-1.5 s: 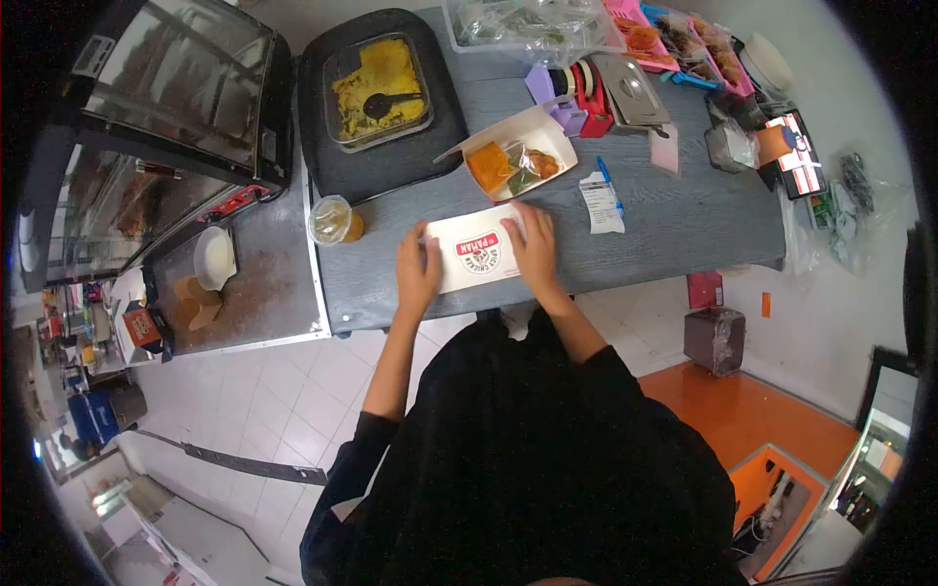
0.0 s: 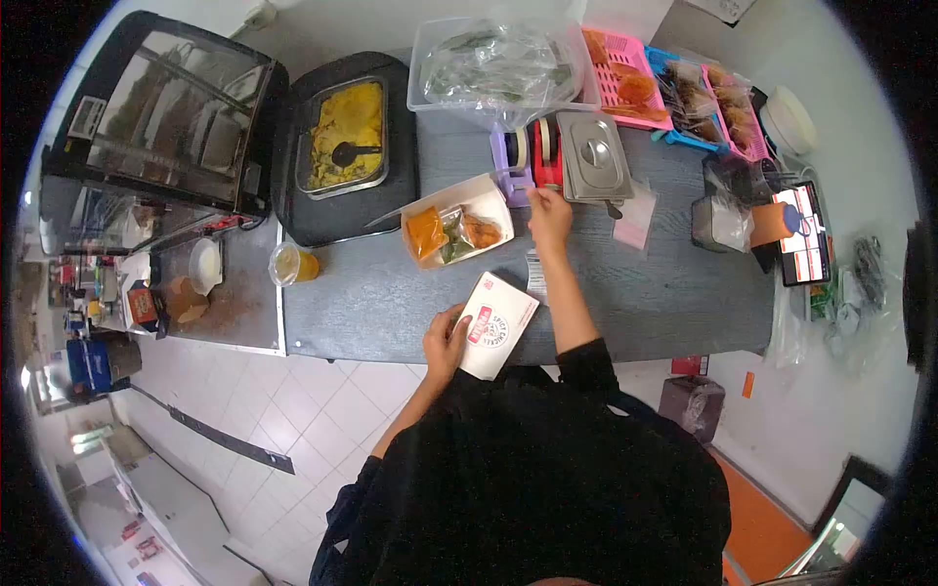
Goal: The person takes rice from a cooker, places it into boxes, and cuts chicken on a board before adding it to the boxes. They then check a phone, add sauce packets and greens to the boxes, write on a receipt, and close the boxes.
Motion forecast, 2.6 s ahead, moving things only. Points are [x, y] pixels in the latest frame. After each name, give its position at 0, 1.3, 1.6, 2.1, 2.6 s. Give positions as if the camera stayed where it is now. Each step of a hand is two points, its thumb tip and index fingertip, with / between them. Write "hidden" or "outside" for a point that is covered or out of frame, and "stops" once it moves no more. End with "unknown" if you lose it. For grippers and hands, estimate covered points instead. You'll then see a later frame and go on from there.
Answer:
closed white meal box with red logo: [494, 324] [520, 318] [531, 319] stops
white paper receipt: [536, 275] [617, 366] [620, 375] [500, 313] [497, 319]
piece of clear tape: [529, 189] [485, 314] [484, 315] [482, 309] [484, 331]
left hand: [467, 320]/[461, 307] [496, 314]/[483, 309] [501, 316]/[490, 310] [487, 317]/[481, 302] [477, 326]/[484, 322]
right hand: [530, 188]/[529, 195] [531, 294]/[530, 293] [639, 335]/[655, 329] [492, 321]/[490, 298] [496, 331]/[497, 320]

